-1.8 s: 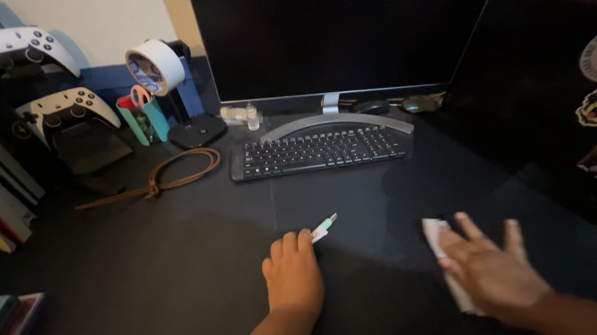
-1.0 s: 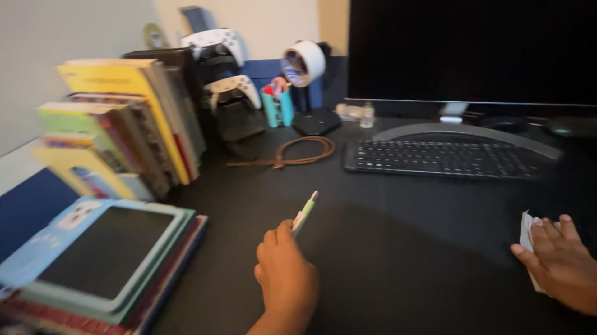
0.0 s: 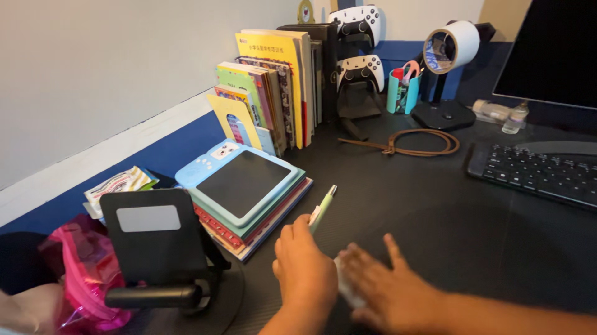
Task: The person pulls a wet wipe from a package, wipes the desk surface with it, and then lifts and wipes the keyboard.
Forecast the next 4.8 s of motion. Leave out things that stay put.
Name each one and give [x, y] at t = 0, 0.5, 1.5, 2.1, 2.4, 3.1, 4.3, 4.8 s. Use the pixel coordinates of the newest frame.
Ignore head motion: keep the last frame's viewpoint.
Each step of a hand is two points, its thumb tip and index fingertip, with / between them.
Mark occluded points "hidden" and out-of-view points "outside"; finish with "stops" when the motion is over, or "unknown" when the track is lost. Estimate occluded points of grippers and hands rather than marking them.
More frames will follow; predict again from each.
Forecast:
white wet wipe: [345, 284] [395, 283] [324, 264] [334, 269] [391, 252] outside [542, 302] [369, 274]
mint green and white pen: [322, 209] [321, 201] [289, 218] [310, 236] [331, 237] [453, 285] [380, 238] [324, 220]
left hand: [325, 255]/[308, 215] [314, 243]/[309, 207] [288, 256]/[275, 225] [313, 276]/[300, 240] [322, 275]/[321, 246] [446, 332]/[435, 292] [367, 274]/[365, 241] [313, 256]/[312, 225]
right hand: [352, 310]/[338, 257] [415, 296]/[401, 278] [342, 271]/[325, 267] [355, 283]/[333, 273] [411, 264]/[391, 253] outside [546, 316]/[552, 308] [378, 294]/[366, 280]

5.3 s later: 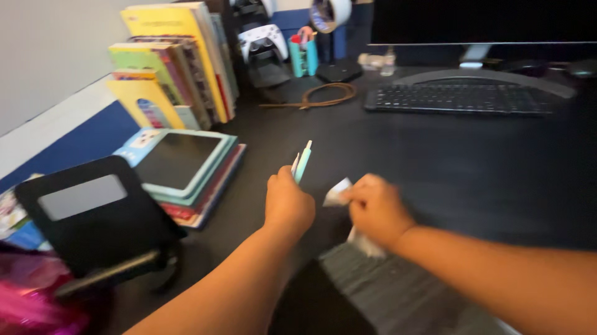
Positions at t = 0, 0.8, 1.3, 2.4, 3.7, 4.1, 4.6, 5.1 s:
white wet wipe: [341, 195] outside outside [442, 197] [548, 153] [491, 135] [403, 133] [285, 203]
mint green and white pen: [302, 163] [474, 179] [397, 149] [290, 152] [378, 130] [343, 137] [292, 159] [236, 240]
left hand: [300, 195]/[294, 175] [463, 206]/[460, 182] [400, 180]/[383, 160] [283, 178]/[281, 161] [371, 150]/[369, 137] [345, 156]/[333, 147] [297, 179]/[285, 171] [226, 270]/[224, 259]
right hand: [354, 204]/[340, 198] outside outside [440, 226]/[441, 199] [548, 172]/[553, 154] [486, 156]/[494, 137] [407, 159]/[409, 135] [312, 221]/[283, 199]

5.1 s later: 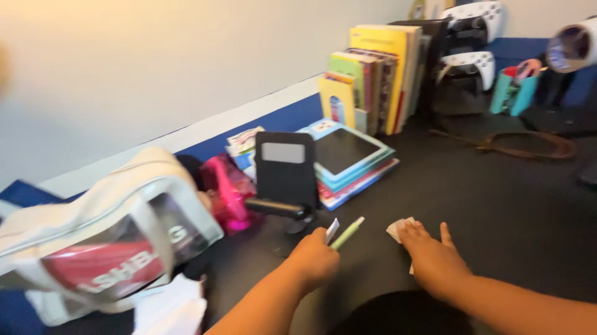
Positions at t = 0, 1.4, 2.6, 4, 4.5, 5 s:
white wet wipe: [400, 231] [285, 322] [515, 254] outside outside outside
mint green and white pen: [344, 235] outside hidden hidden hidden hidden
black keyboard: [590, 172] [590, 172] [590, 172] [590, 172] outside outside
left hand: [327, 253]/[328, 244] outside [455, 178]/[476, 167] outside outside/[561, 163] outside/[569, 160]
right hand: [419, 262]/[401, 226] outside/[281, 325] [542, 289]/[514, 245] outside outside outside

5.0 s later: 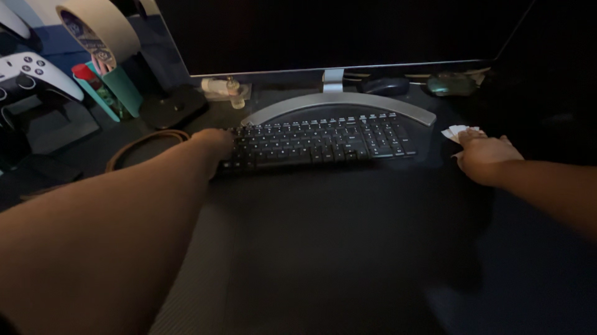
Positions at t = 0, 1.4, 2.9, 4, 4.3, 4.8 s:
white wet wipe: [459, 135] [469, 147] [312, 168] [181, 157] [254, 134] [105, 116]
black keyboard: [315, 143] [272, 185] [262, 202] [284, 171] [283, 177] [278, 184]
left hand: [227, 134]/[210, 145] [105, 170]/[138, 175] [105, 185]/[134, 179] [116, 144]/[149, 145] [125, 147]/[153, 143] [116, 140]/[144, 125]
right hand: [462, 158]/[464, 137] [489, 144]/[476, 150] [314, 169]/[331, 181] [202, 155]/[190, 137] [269, 126]/[260, 115] [116, 99]/[108, 87]

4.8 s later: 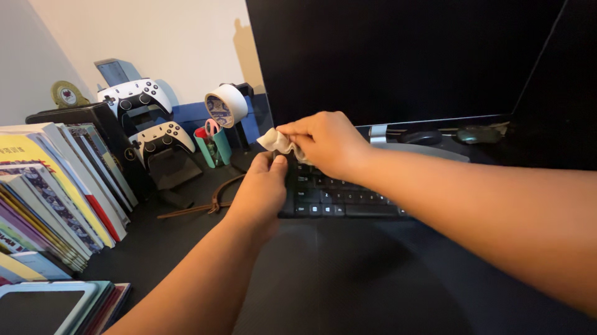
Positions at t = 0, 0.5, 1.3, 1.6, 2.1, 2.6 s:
white wet wipe: [280, 143] [313, 138] [382, 149] [396, 154] [425, 157] [455, 174]
black keyboard: [364, 189] [374, 183] [364, 175] [365, 175] [365, 167] [367, 168]
left hand: [281, 156]/[287, 151] [286, 152]/[298, 149] [273, 142]/[285, 140] [272, 141]/[282, 140] [276, 119]/[288, 120] [276, 123]/[286, 122]
right hand: [290, 134]/[282, 129] [322, 132]/[309, 129] [390, 147]/[378, 142] [406, 150]/[393, 146] [434, 151]/[422, 147] [464, 168]/[455, 164]

